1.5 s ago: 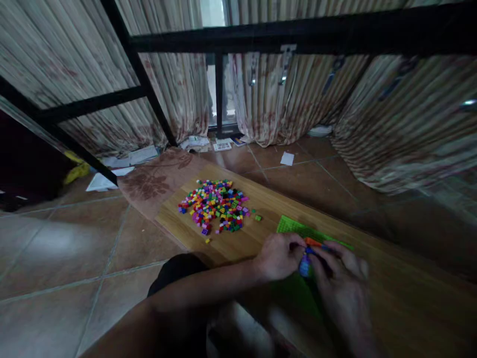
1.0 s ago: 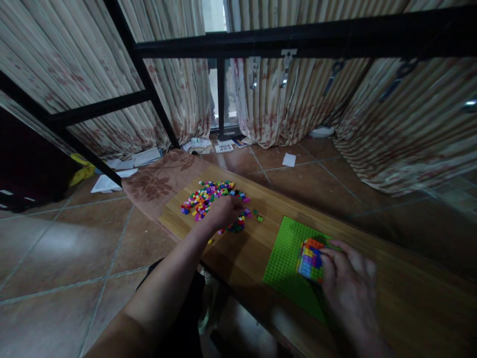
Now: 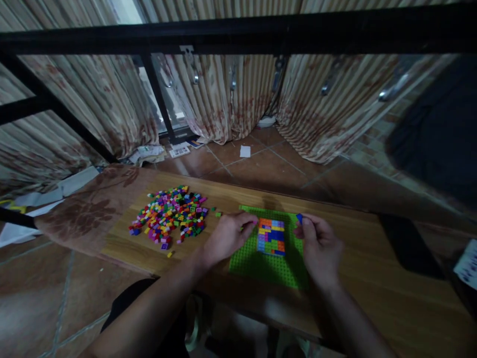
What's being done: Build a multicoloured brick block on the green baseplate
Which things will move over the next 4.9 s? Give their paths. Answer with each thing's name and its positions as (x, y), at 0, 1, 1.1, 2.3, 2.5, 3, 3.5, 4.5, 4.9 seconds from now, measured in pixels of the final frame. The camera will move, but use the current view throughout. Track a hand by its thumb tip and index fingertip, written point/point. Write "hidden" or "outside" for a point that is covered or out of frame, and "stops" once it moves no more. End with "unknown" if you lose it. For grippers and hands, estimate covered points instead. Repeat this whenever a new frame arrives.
small blue brick: (300, 218) (302, 218) (302, 218) (300, 219) (298, 220) (295, 220) (279, 225) (287, 227) (286, 227)
left hand: (254, 225)/(260, 226) (266, 226)/(274, 224) (264, 225)/(272, 223) (264, 236)/(271, 229) (265, 236)/(271, 229) (265, 236)/(272, 228) (258, 223)/(263, 216) (260, 229)/(264, 224) (261, 229)/(264, 222)
right hand: (307, 219)/(299, 218) (309, 219)/(300, 217) (310, 219)/(300, 217) (307, 221)/(299, 219) (306, 221)/(298, 220) (302, 221)/(294, 220) (285, 230)/(278, 223) (292, 227)/(286, 223) (291, 226)/(285, 223)

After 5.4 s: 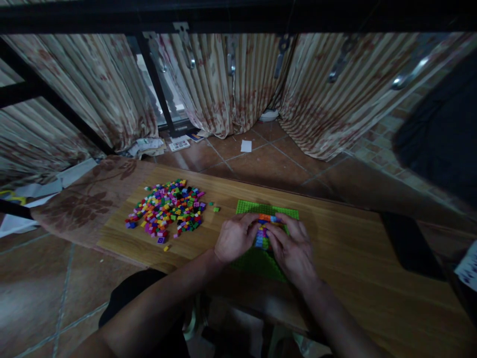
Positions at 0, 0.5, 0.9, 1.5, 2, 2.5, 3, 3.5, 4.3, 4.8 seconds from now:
small blue brick: (262, 227) (263, 225) (264, 223) (265, 223) (269, 225) (263, 224) (262, 223) (275, 225) (267, 224) (268, 223)
right hand: (269, 234)/(265, 226) (270, 233)/(265, 225) (272, 233)/(266, 224) (272, 233)/(267, 223) (274, 231)/(270, 223) (270, 233)/(265, 222) (269, 231)/(264, 223) (282, 231)/(275, 222) (273, 233)/(269, 224) (275, 232)/(270, 223)

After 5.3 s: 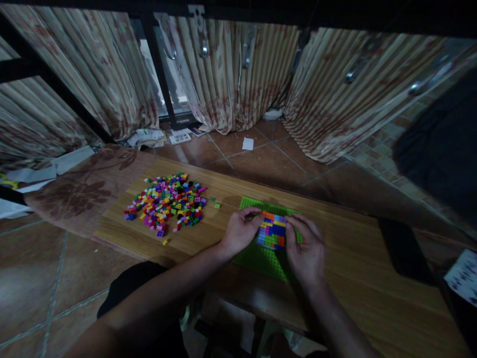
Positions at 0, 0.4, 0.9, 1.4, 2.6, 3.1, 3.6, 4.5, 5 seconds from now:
small blue brick: (285, 223) (272, 224) (264, 224) hidden hidden hidden hidden hidden hidden
small orange brick: (270, 216) (270, 216) (270, 216) (264, 194) hidden hidden hidden hidden hidden
left hand: (264, 217)/(264, 213) (259, 216)/(262, 212) (259, 218)/(266, 215) (262, 217)/(266, 216) (249, 220)/(258, 226) (232, 207)/(237, 216) (216, 230)/(221, 246) (223, 231)/(224, 240) (225, 230)/(224, 241)
right hand: (289, 226)/(284, 219) (278, 231)/(272, 222) (270, 231)/(267, 221) (269, 230)/(266, 220) (275, 216)/(275, 211) (203, 195)/(202, 194) unknown

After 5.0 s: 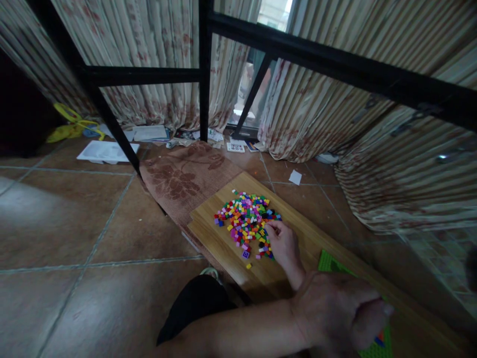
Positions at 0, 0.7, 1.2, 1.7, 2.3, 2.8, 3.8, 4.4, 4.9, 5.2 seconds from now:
small yellow brick: hidden hidden (269, 229) (345, 282) (367, 283) (369, 281) (362, 283) (364, 285) (363, 287) (365, 289)
left hand: (391, 315)/(372, 319) (393, 321)/(377, 322) (392, 322)/(375, 325) (345, 259)/(343, 275) (357, 276)/(355, 273) (358, 278)/(358, 276) (366, 295)/(366, 283) (371, 299)/(366, 282) stops
right hand: (267, 225)/(264, 227) (262, 238)/(257, 234) (270, 233)/(267, 232) (324, 272)/(315, 262) (381, 291)/(368, 284) (382, 288)/(369, 276) (372, 292)/(361, 290) (374, 289)/(365, 294) (374, 290)/(362, 289) (376, 291)/(363, 288)

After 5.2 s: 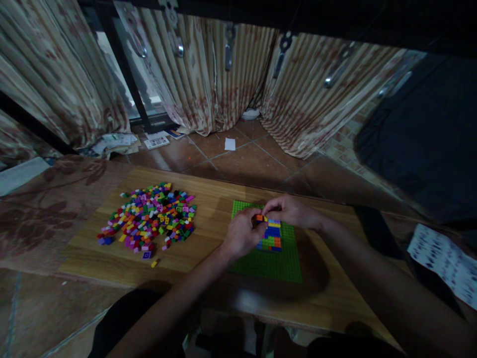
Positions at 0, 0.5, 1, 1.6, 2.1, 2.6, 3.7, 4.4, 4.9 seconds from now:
small magenta brick: hidden hidden hidden hidden hidden hidden (178, 205) (190, 203) (245, 195)
left hand: (266, 225)/(265, 215) (266, 225)/(266, 216) (266, 225)/(266, 217) (264, 225)/(267, 220) (265, 224)/(265, 214) (235, 199)/(238, 196) (248, 260)/(251, 261) (245, 259)/(248, 260) (206, 213)/(217, 218)
right hand: (267, 217)/(262, 220) (264, 217)/(263, 221) (266, 219)/(264, 221) (266, 220)/(263, 221) (270, 217)/(265, 216) (269, 211)/(266, 211) (182, 207)/(178, 208) (194, 203)/(192, 204) (243, 201)/(246, 194)

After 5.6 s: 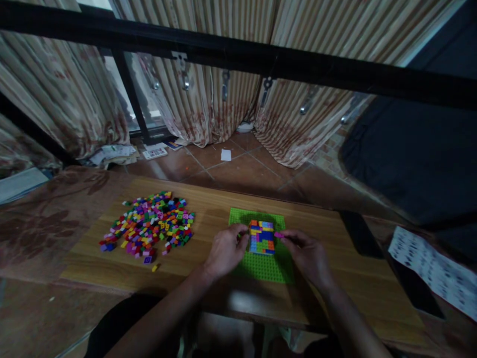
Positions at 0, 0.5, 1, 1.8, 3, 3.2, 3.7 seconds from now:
small magenta brick: (279, 235) (279, 234) (271, 233) stops
left hand: (246, 236)/(249, 232) (246, 235)/(250, 231) (250, 232)/(251, 223) (258, 239)/(263, 231) (262, 240)/(268, 230) stops
right hand: (281, 238)/(278, 236) (283, 238)/(277, 235) (277, 236)/(271, 235) (277, 235)/(269, 233) (276, 232)/(274, 229) (277, 229)/(275, 225) (273, 229)/(272, 226)

